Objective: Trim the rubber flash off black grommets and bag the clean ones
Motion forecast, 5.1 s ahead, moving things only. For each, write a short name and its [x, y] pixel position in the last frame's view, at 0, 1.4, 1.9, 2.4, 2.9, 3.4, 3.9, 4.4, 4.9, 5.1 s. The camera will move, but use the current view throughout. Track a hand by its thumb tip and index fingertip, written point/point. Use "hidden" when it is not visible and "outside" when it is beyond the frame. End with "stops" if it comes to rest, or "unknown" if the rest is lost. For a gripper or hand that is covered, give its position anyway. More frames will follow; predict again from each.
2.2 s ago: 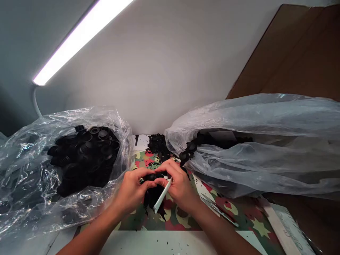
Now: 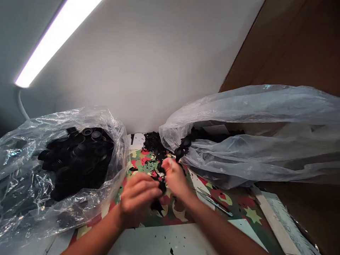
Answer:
white-handled trimming knife: [170, 164] [160, 190] [176, 161] [158, 180] [155, 215] [159, 196] [164, 182] [174, 164] [154, 184] [171, 152]
black ribbed rubber grommet: hidden [150, 176] [155, 186] [150, 169] [123, 157] [145, 174] [148, 174] [148, 173] [145, 180] [150, 182]
left hand: [158, 191]/[165, 193] [155, 174]/[156, 171] [159, 187]/[158, 181] [150, 171]/[150, 163] [126, 151]/[128, 156] [140, 160]/[149, 171] [155, 179]/[153, 168] [153, 175]/[152, 171] [157, 182]/[157, 181] [157, 184]/[158, 179]
right hand: [165, 161]/[166, 169] [159, 169]/[157, 174] [167, 161]/[168, 166] [153, 172]/[154, 168] [152, 185]/[157, 192] [155, 176]/[146, 171] [153, 175]/[151, 171] [152, 172]/[153, 170] [158, 172]/[155, 179] [170, 156]/[171, 162]

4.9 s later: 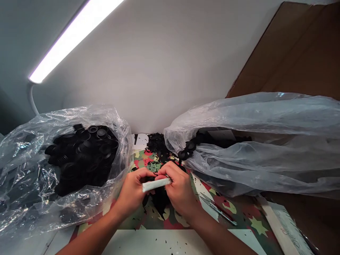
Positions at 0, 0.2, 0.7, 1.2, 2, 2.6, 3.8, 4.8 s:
white-handled trimming knife: [157, 184] [176, 153] [167, 169] [164, 176] [183, 153] [174, 168] [180, 168] [178, 171]
black ribbed rubber grommet: [149, 180] [154, 182] [153, 181] [149, 176] [158, 194] [151, 175] [152, 175] [97, 153]
left hand: [161, 183]/[161, 182] [161, 185]/[162, 180] [163, 185]/[161, 184] [158, 177]/[156, 176] [160, 191]/[164, 188] [158, 178]/[157, 171] [154, 180]/[142, 151] [88, 144]/[91, 139]
right hand: [162, 173]/[159, 180] [174, 158]/[175, 164] [166, 164]/[164, 170] [160, 175]/[154, 176] [170, 161]/[171, 167] [157, 171]/[158, 183] [158, 172]/[161, 185] [164, 167]/[167, 179]

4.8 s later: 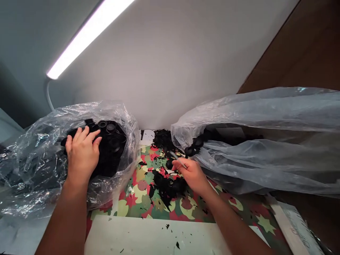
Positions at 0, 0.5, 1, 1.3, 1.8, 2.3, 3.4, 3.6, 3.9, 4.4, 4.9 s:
white-handled trimming knife: [184, 165] [172, 166] [174, 167] [185, 161] [169, 168] [158, 177] [170, 171] [179, 168] [183, 159] [165, 188] [165, 180]
black ribbed rubber grommet: [108, 144] [86, 135] stops
black ribbed rubber grommet: hidden [160, 173] [160, 167] [159, 166] [158, 172] [154, 173] [156, 162] [158, 164] [160, 165] [158, 166] [155, 169]
left hand: [99, 136]/[101, 132] [159, 179]/[164, 167] [161, 169]/[159, 164] [162, 173]/[161, 162] [163, 177]/[160, 173] [153, 177]/[159, 180] [160, 166]/[156, 157] [163, 170]/[159, 161] [162, 169]/[161, 161] [160, 167]/[160, 161] [155, 174]/[160, 156]
right hand: [171, 161]/[173, 172] [168, 169]/[167, 171] [170, 163]/[168, 168] [176, 156]/[169, 162] [164, 168]/[164, 169] [161, 173]/[161, 181] [167, 167]/[166, 173] [166, 162]/[165, 170] [165, 162]/[167, 171] [159, 174]/[158, 178] [163, 169]/[164, 172]

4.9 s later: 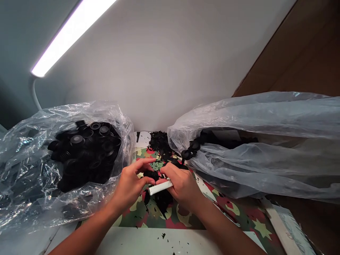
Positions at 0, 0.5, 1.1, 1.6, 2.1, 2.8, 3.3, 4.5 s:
white-handled trimming knife: [161, 187] [154, 204] [159, 193] [167, 187] [171, 163] [178, 170] [182, 165] [181, 176]
black ribbed rubber grommet: [151, 176] [150, 172] [148, 168] [152, 175] [156, 178] [156, 171] [149, 166] hidden
left hand: [151, 180]/[156, 162] [160, 178]/[156, 178] [153, 169]/[149, 162] [156, 176]/[153, 165] [157, 180]/[157, 166] [160, 177]/[154, 168] [149, 163]/[151, 162] [95, 129]/[98, 132]
right hand: [159, 175]/[160, 178] [158, 179]/[160, 190] [156, 179]/[159, 187] [162, 174]/[155, 172] [171, 164]/[168, 169] [161, 170]/[162, 179] [167, 164]/[169, 170] [173, 173]/[174, 181]

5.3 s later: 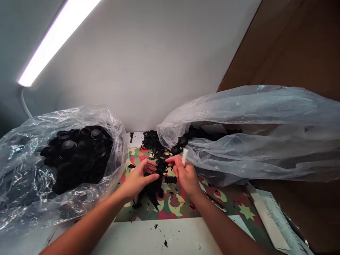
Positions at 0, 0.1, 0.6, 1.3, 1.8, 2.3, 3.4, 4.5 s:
white-handled trimming knife: [184, 157] [189, 165] [179, 167] [153, 170] [147, 174] [143, 189] [162, 177] [148, 185]
black ribbed rubber grommet: [156, 174] [150, 173] [140, 167] [146, 176] [143, 173] [138, 181] [149, 171] [140, 175]
left hand: [160, 176]/[157, 169] [154, 169]/[153, 162] [140, 163]/[142, 159] [156, 185]/[154, 172] [147, 174]/[150, 172] [147, 170]/[145, 175] [150, 174]/[149, 162] [144, 178]/[143, 177]
right hand: [175, 156]/[166, 164] [182, 154]/[168, 164] [160, 157]/[156, 169] [149, 175]/[151, 179] [157, 174]/[149, 178] [149, 185]/[147, 191] [159, 171]/[154, 173] [150, 179]/[154, 188]

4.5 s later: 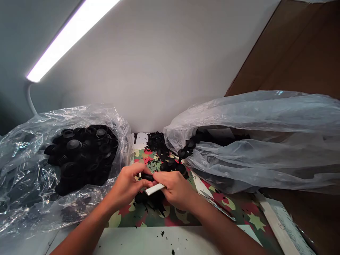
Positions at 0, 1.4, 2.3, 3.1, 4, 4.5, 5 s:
white-handled trimming knife: [155, 188] [176, 169] [159, 197] [175, 173] [175, 174] [178, 175] [219, 149]
black ribbed rubber grommet: [147, 177] [155, 174] [151, 178] [149, 169] [150, 173] [112, 147] hidden
left hand: [152, 181]/[152, 180] [158, 180]/[157, 169] [155, 178]/[157, 180] [146, 167]/[150, 162] [149, 168]/[155, 167] [115, 147]/[119, 143] [110, 133]/[113, 133]
right hand: [158, 182]/[161, 192] [159, 172]/[161, 181] [164, 174]/[159, 179] [165, 168]/[161, 172] [163, 170]/[161, 177] [167, 170]/[167, 178] [202, 145]/[197, 145]

